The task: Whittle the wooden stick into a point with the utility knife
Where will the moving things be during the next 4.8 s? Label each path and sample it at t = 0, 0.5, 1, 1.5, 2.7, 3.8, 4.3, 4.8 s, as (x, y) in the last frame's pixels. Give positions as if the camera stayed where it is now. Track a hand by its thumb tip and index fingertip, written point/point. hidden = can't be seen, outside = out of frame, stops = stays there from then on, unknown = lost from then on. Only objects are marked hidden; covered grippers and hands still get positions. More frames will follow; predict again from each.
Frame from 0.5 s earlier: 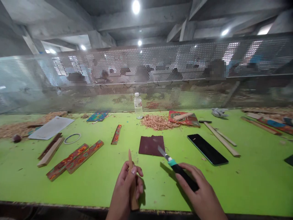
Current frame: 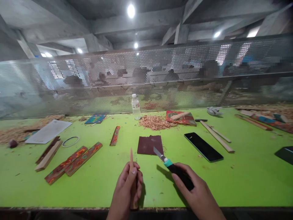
pointed wooden stick: (132, 174) (140, 165) (149, 144) (150, 146) (150, 148) (151, 145) (151, 149) (151, 145)
black and teal utility knife: (174, 169) (165, 151) (159, 142) (162, 147) (164, 139) (163, 147) stops
left hand: (138, 165)/(139, 169) (148, 166)/(149, 168) (160, 146)/(154, 154) (160, 149)/(157, 152) (157, 146)/(159, 150) (160, 148)/(159, 149) (159, 147)/(157, 156) (159, 146)/(160, 152)
right hand: (175, 173)/(174, 167) (164, 156)/(161, 149) (156, 148)/(157, 147) (159, 155)/(162, 155) (161, 147)/(162, 145) (160, 156)/(161, 153) (160, 152)/(158, 146) (159, 152)/(159, 153)

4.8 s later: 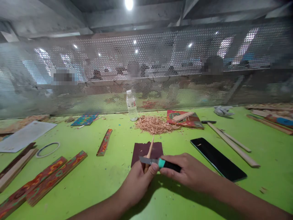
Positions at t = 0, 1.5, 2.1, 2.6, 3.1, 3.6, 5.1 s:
black and teal utility knife: (166, 164) (168, 155) (165, 167) (165, 164) (167, 156) (165, 168) (165, 166)
left hand: (159, 161)/(160, 167) (155, 160)/(156, 161) (166, 168)/(159, 165) (160, 160)/(157, 170) (162, 160)/(158, 169) (165, 168)/(163, 168) (160, 162)/(164, 168)
right hand: (159, 169)/(159, 168) (163, 161)/(161, 149) (160, 174)/(158, 163) (159, 171)/(158, 158) (163, 162)/(160, 150) (161, 175)/(155, 162) (160, 173)/(157, 162)

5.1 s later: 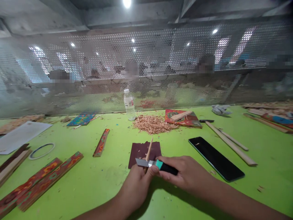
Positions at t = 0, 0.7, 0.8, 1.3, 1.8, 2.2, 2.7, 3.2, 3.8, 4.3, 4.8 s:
pointed wooden stick: (147, 159) (142, 162) (143, 162) (141, 165) (143, 169) (142, 169) (147, 161) (146, 167) (144, 163) (146, 161) (144, 165)
black and teal utility knife: (163, 166) (168, 153) (169, 152) (168, 152) (168, 152) (167, 152) (163, 167) (163, 165) (166, 155) (163, 168) (162, 166)
left hand: (158, 162)/(162, 169) (155, 161)/(150, 169) (154, 159)/(147, 171) (147, 155)/(146, 167) (147, 154)/(153, 165) (146, 156)/(149, 166) (158, 168)/(156, 173) (157, 165)/(152, 179) (157, 160)/(153, 169) (161, 167)/(152, 178) (158, 161)/(151, 173)
right hand: (158, 173)/(155, 162) (164, 158)/(161, 146) (165, 156)/(161, 146) (162, 154)/(160, 148) (163, 154)/(160, 148) (162, 155)/(160, 149) (158, 174)/(157, 168) (157, 173)/(156, 160) (162, 161)/(160, 148) (158, 176)/(155, 164) (159, 174)/(156, 158)

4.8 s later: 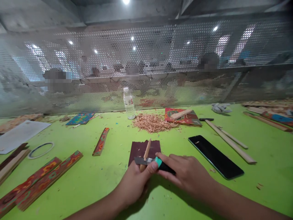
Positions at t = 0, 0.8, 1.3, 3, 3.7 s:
black and teal utility knife: (162, 164) (162, 165) (165, 155) (167, 153) (163, 163)
left hand: (158, 159)/(151, 172) (158, 161)/(157, 175) (155, 158)/(157, 167) (154, 160)/(154, 161) (155, 158)/(157, 163)
right hand: (159, 172)/(155, 156) (157, 173)/(154, 162) (160, 164)/(158, 148) (160, 157)/(158, 149) (157, 170)/(156, 157)

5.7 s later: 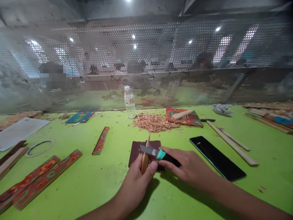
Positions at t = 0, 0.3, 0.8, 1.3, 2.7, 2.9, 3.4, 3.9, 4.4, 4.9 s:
black and teal utility knife: (165, 156) (163, 165) (164, 161) (165, 162) (166, 164) (166, 167) (164, 164) (167, 158) (167, 166) (165, 164)
left hand: (158, 160)/(157, 162) (158, 161)/(162, 164) (156, 158)/(151, 173) (160, 162)/(161, 161) (158, 166)/(159, 163) (160, 165)/(160, 160) (157, 159)/(156, 174) unknown
right hand: (161, 162)/(157, 152) (157, 173)/(155, 160) (161, 168)/(158, 151) (160, 169)/(157, 161) (161, 173)/(158, 163) (160, 177)/(158, 168) (162, 172)/(158, 156) (161, 165)/(159, 156) (160, 174)/(159, 168) (160, 172)/(158, 158)

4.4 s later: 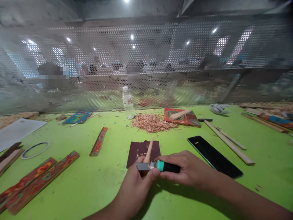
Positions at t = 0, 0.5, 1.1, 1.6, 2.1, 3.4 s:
black and teal utility knife: (165, 166) (163, 164) (168, 155) (164, 165) (166, 155) (164, 163)
left hand: (159, 165)/(160, 166) (157, 159)/(158, 169) (155, 159)/(153, 174) (161, 163)/(161, 168) (155, 158)/(148, 175) unknown
right hand: (158, 174)/(157, 168) (158, 173)/(156, 158) (163, 163)/(161, 147) (159, 174)/(155, 159) (162, 162)/(160, 147) (161, 171)/(157, 153)

